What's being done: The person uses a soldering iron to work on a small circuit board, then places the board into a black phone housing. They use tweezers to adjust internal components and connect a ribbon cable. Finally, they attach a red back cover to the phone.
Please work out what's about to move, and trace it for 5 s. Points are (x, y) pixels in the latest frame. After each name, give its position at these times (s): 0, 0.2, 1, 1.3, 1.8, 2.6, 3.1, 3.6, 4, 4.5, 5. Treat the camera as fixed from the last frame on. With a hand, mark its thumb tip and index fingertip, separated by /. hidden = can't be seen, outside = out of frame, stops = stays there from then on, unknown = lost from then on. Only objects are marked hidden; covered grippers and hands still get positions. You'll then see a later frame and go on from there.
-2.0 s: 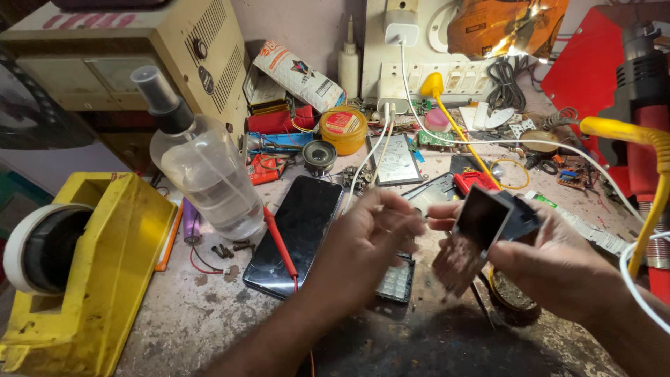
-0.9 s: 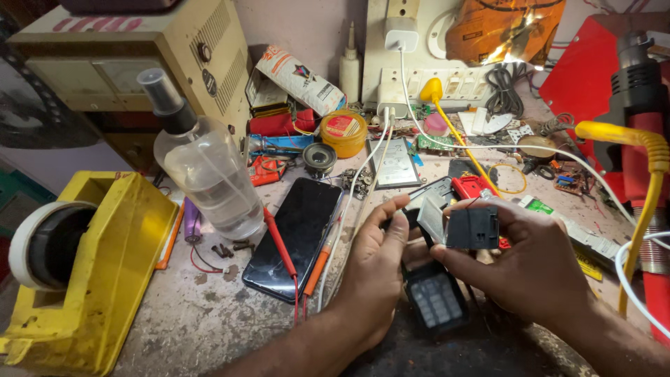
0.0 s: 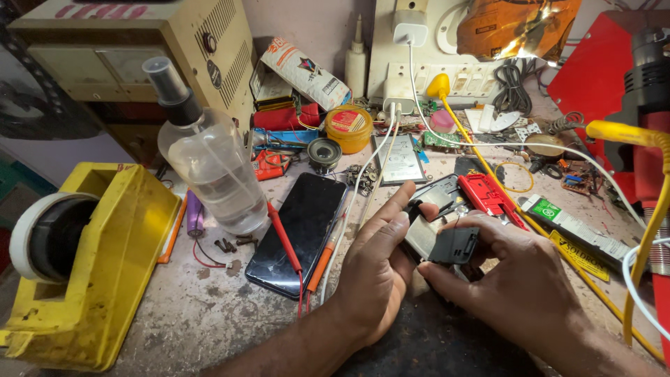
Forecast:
small phone circuit board with screen: (438, 241) (439, 242) (451, 242) (444, 211) (431, 251) (397, 229) (406, 248) (410, 256) (420, 263) (421, 261) (418, 258)
black phone housing: (424, 243) (427, 241) (433, 236) (423, 208) (424, 278) (401, 252) (408, 273) (409, 281) (415, 290) stops
black tweezers: (479, 271) (479, 271) (479, 271) (479, 271) (479, 271) (479, 271) (471, 256) (510, 184) (516, 187) (507, 187) (495, 185)
left hand: (399, 219)/(414, 188) (409, 225)/(417, 196) (402, 237)/(407, 195) (377, 218)/(384, 172) (437, 257)/(438, 253) (408, 230)/(410, 215) (415, 234)/(413, 223) (422, 247)/(426, 227) (430, 258)/(442, 230) (439, 271)/(433, 234) (433, 266)/(432, 233)
right hand: (422, 270)/(444, 235) (426, 269)/(445, 229) (441, 271)/(470, 200) (460, 248)/(457, 187) (467, 254)/(448, 208) (504, 307)/(495, 237) (481, 291)/(499, 272) (500, 209)/(492, 185) (484, 218)/(484, 207) (489, 224)/(502, 199) (487, 227)/(486, 206)

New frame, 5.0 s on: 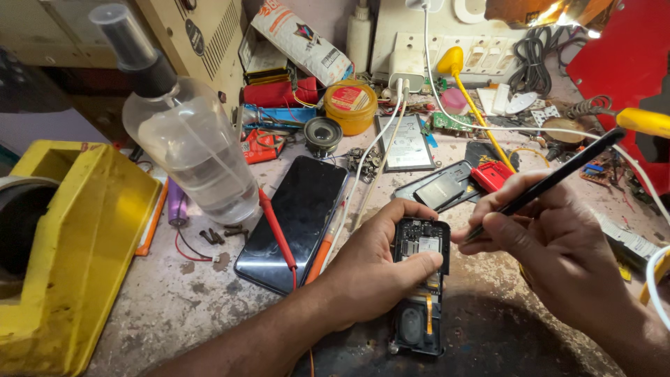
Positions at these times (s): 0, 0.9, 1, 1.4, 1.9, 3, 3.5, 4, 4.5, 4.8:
black tweezers: (542, 185) (547, 211) (543, 214) (535, 213) (537, 229) (538, 204) (531, 204) (538, 222) (543, 214) (543, 221)
left hand: (438, 261)/(437, 224) (445, 264)/(450, 226) (446, 262)/(448, 222) (456, 265)/(449, 222) (451, 263)/(440, 219) (454, 267)/(444, 224) (455, 256)/(443, 217) (449, 265)/(437, 221) (448, 270)/(442, 230) (446, 273)/(443, 232)
right hand: (497, 220)/(497, 198) (491, 224)/(503, 209) (494, 221)/(504, 209) (499, 223)/(504, 216) (496, 236)/(512, 219) (503, 215)/(511, 204) (505, 218)/(505, 209) (498, 232)/(511, 214) (499, 234)/(506, 215) (497, 244)/(498, 226)

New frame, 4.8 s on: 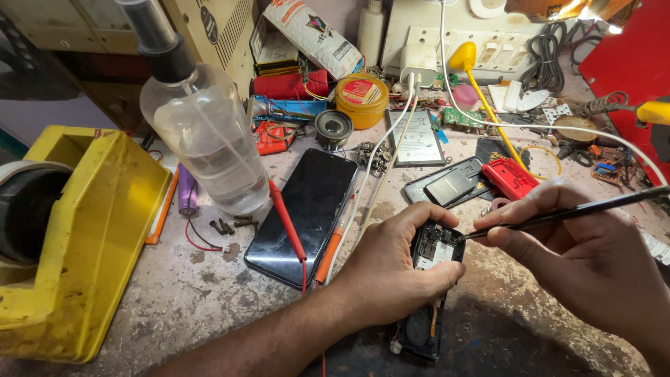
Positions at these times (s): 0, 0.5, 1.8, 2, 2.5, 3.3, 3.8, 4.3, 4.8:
small phone circuit board with screen: (435, 254) (436, 254) (430, 241) (430, 242) (430, 243) (428, 248) (434, 246) (447, 248) (440, 246)
black phone housing: (428, 291) (427, 291) (427, 280) (429, 281) (427, 282) (425, 287) (431, 281) (443, 265) (436, 286)
black tweezers: (565, 214) (567, 217) (570, 220) (565, 216) (564, 222) (562, 220) (571, 226) (590, 235) (576, 236)
left hand: (454, 269)/(451, 228) (454, 272)/(453, 233) (458, 249)/(450, 213) (460, 247)/(451, 214) (457, 251)/(452, 219) (457, 258)/(451, 222) (463, 255)/(444, 220) (480, 266)/(464, 236) (468, 253)/(452, 210)
right hand: (505, 242)/(506, 224) (510, 237)/(516, 223) (502, 228)/(519, 216) (508, 224)/(521, 212) (501, 224)/(511, 222) (501, 229)/(508, 222) (512, 232)/(528, 218) (584, 235)/(604, 211) (522, 234)/(547, 219)

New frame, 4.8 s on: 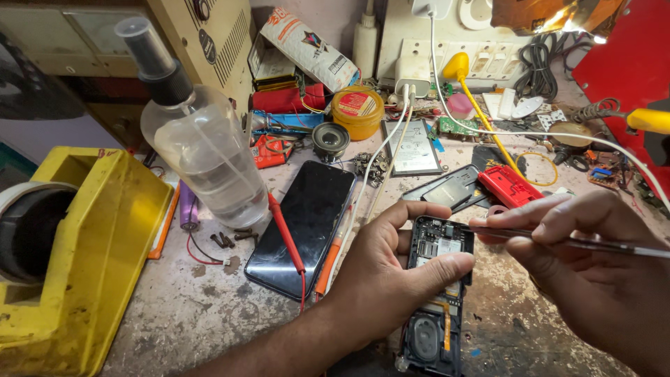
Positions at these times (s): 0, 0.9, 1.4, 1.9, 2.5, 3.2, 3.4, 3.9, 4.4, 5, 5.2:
small phone circuit board with screen: (440, 253) (438, 252) (434, 250) (437, 250) (436, 252) (422, 227) (417, 222) (417, 231) (437, 274) (439, 254) (451, 266)
black phone housing: (437, 294) (436, 294) (432, 291) (434, 292) (432, 293) (430, 257) (426, 251) (433, 247) (464, 271) (449, 231) (456, 236)
black tweezers: (574, 242) (571, 247) (565, 267) (571, 232) (573, 234) (510, 219) (475, 259) hidden hidden hidden hidden
left hand: (467, 261)/(450, 217) (463, 260)/(450, 222) (460, 255)/(448, 223) (464, 257)/(449, 219) (461, 263)/(450, 222) (425, 226)/(422, 196) (418, 223)/(410, 193) (417, 226)/(415, 185) (444, 276)/(439, 239) (448, 253)/(438, 233) (450, 255)/(450, 231)
right hand: (520, 240)/(544, 225) (511, 246)/(520, 233) (496, 251)/(509, 241) (517, 233)/(531, 224) (511, 233)/(524, 228) (489, 259)/(486, 211) (487, 288)/(471, 232) (474, 257)/(477, 218) (479, 302)/(468, 226) (469, 259)/(460, 243) (477, 246)/(465, 241)

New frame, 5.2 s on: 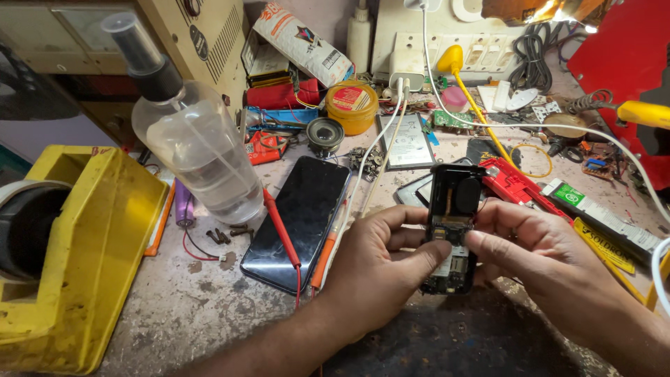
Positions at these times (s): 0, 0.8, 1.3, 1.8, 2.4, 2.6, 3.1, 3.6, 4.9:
small phone circuit board with screen: (447, 259) (457, 266) (463, 274) (468, 278) (432, 261) (430, 265) (431, 269) (427, 262) (437, 266)
black phone housing: (452, 229) (460, 239) (468, 244) (473, 246) (421, 232) (421, 236) (420, 240) (416, 235) (418, 242)
black tweezers: hidden hidden hidden hidden hidden hidden hidden (509, 250) (559, 241)
left hand: (446, 248)/(446, 225) (454, 251)/(452, 236) (459, 262)/(458, 225) (463, 264)/(465, 225) (440, 242)/(419, 213) (439, 242)/(431, 218) (439, 246)/(437, 226) (426, 235)/(429, 221) (433, 241)/(444, 235)
right hand: (473, 238)/(462, 235) (465, 242)/(450, 223) (470, 245)/(450, 231) (468, 247)/(449, 229) (467, 253)/(450, 233) (468, 258)/(452, 237) (461, 256)/(452, 235) (501, 231)/(507, 215) (464, 243)/(488, 230)

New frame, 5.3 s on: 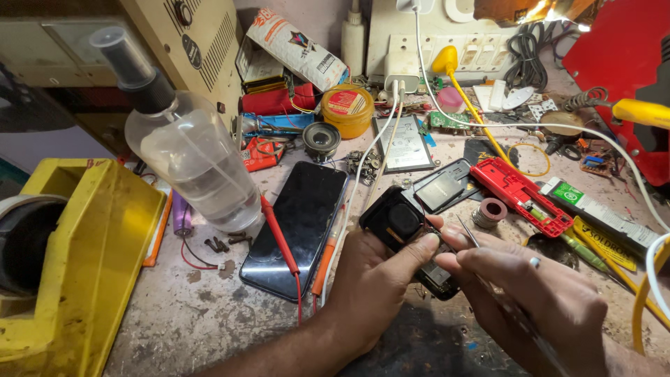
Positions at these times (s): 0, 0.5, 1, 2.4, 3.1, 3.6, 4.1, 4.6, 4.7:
small phone circuit board with screen: (432, 267) (439, 266) (431, 265) (403, 231) (448, 238) (475, 229) (468, 233) stops
black phone housing: (411, 242) (423, 241) (433, 242) (407, 207) (458, 213) (479, 203) (471, 210) stops
black tweezers: (506, 296) (571, 213) (556, 217) (474, 220) hidden hidden hidden hidden hidden
left hand: (432, 239)/(442, 226) (440, 239)/(443, 232) (431, 250)/(419, 216) (401, 218)/(407, 175) (441, 247)/(446, 208) (449, 263)/(449, 223) (448, 270)/(438, 248) (461, 271)/(453, 250) (458, 271)/(444, 244)
right hand: (451, 266)/(466, 253) (503, 212)/(513, 200) (526, 224)/(539, 196) (469, 259)/(462, 194) (469, 237)/(464, 224) (466, 235)/(456, 205) (458, 251)/(449, 202) (466, 250)/(455, 204) (462, 247)/(452, 207)

